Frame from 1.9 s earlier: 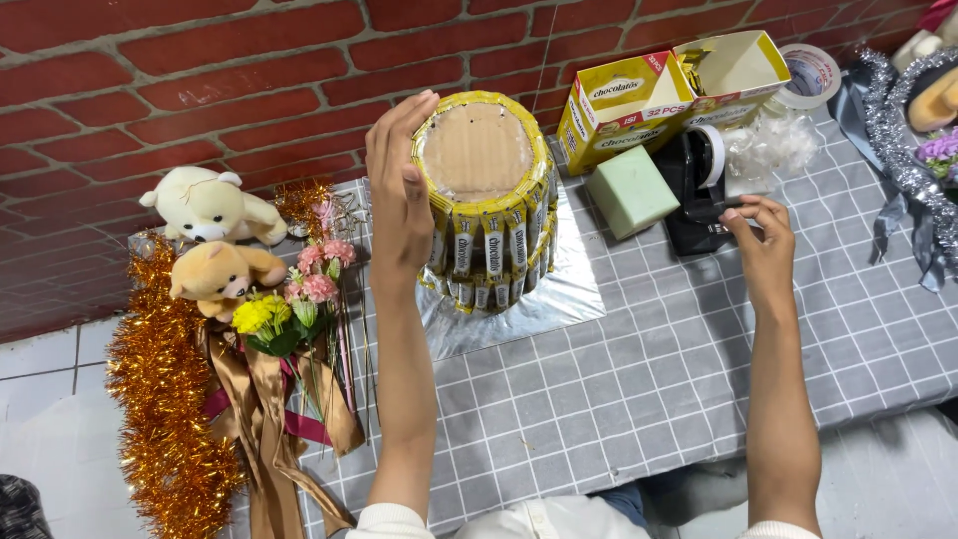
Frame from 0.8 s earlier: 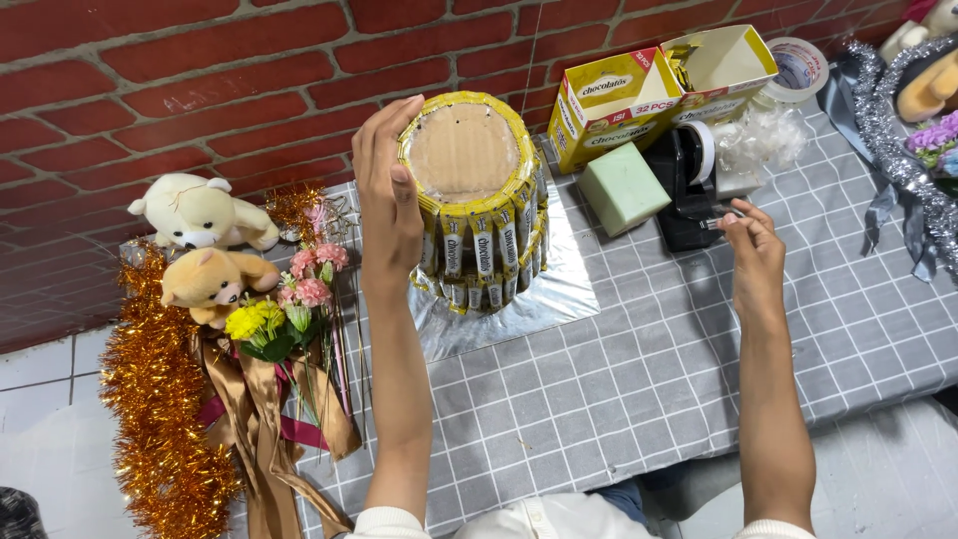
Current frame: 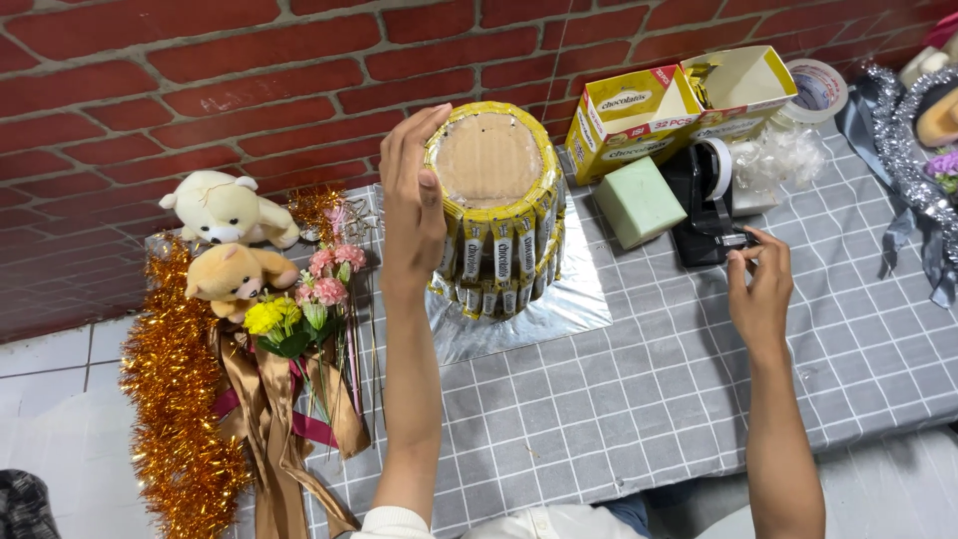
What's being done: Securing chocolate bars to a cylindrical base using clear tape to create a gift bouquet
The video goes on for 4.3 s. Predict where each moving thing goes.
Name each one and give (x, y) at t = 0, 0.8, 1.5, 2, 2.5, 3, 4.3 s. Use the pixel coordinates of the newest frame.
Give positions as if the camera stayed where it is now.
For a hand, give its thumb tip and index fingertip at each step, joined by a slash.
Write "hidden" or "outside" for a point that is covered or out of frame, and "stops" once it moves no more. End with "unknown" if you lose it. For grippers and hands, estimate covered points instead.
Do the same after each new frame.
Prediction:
strip of clear tape: (738, 250) (546, 108) (444, 99) (443, 107) (442, 113) (443, 106) (436, 117)
left hand: (422, 177)/(447, 111) (411, 183)/(437, 107) (415, 154)/(427, 104) (371, 151)/(429, 122) (364, 168)/(429, 144) (397, 174)/(426, 106) (427, 139)/(443, 124)
right hand: (739, 254)/(737, 257) (610, 107)/(555, 112) (482, 40)/(445, 88) (486, 45)/(449, 82) (490, 39)/(449, 73) (495, 36)/(450, 68) (456, 84)/(430, 114)

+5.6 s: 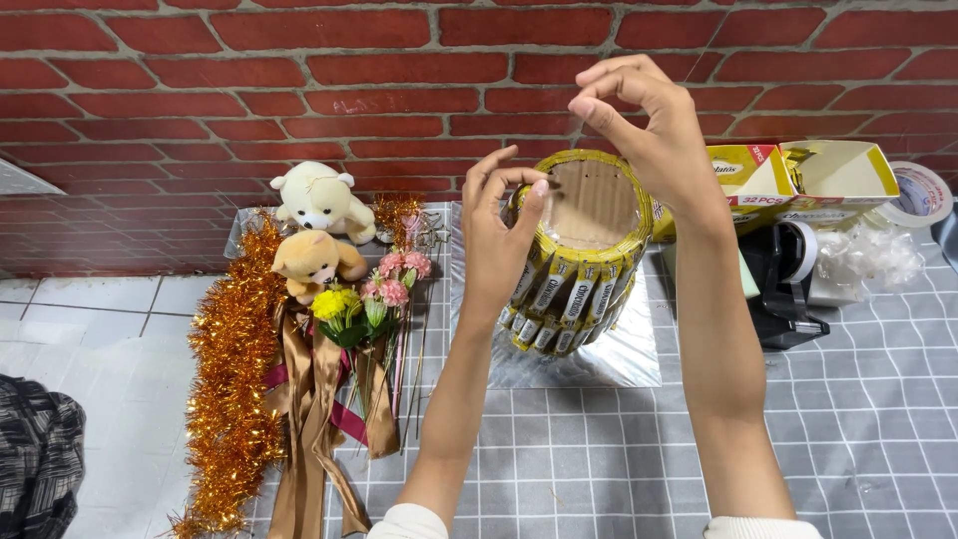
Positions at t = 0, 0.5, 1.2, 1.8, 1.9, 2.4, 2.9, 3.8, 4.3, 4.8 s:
strip of clear tape: (570, 127) (551, 155) (550, 159) (551, 158) (549, 158) hidden hidden hidden hidden hidden
left hand: (542, 184)/(542, 181) (532, 181)/(533, 162) (532, 184)/(529, 160) (513, 178)/(549, 143) (518, 184)/(550, 145) (538, 195)/(556, 153) (532, 230)/(540, 177) (534, 214)/(541, 145) (525, 208)/(552, 143) (530, 214)/(554, 149)
right hand: (576, 103)/(575, 107) (557, 141)/(553, 145) (553, 151)/(553, 128) (563, 124)/(551, 154) (574, 109)/(548, 152) (676, 167)/(609, 152) (668, 208)/(607, 160) (637, 242)/(586, 201) stops

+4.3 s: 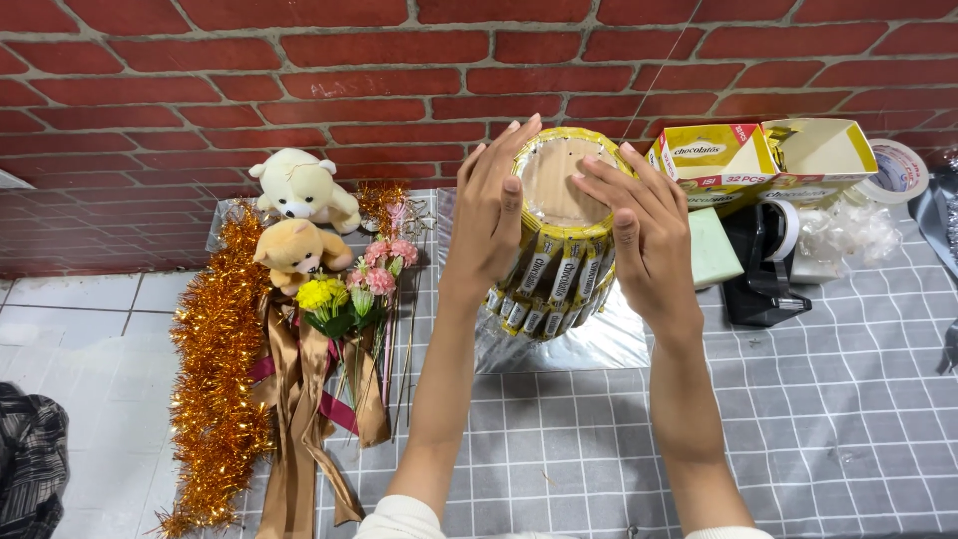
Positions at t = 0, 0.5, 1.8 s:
right hand: (626, 213)/(574, 175) (625, 212)/(573, 173) (649, 178)/(603, 137)

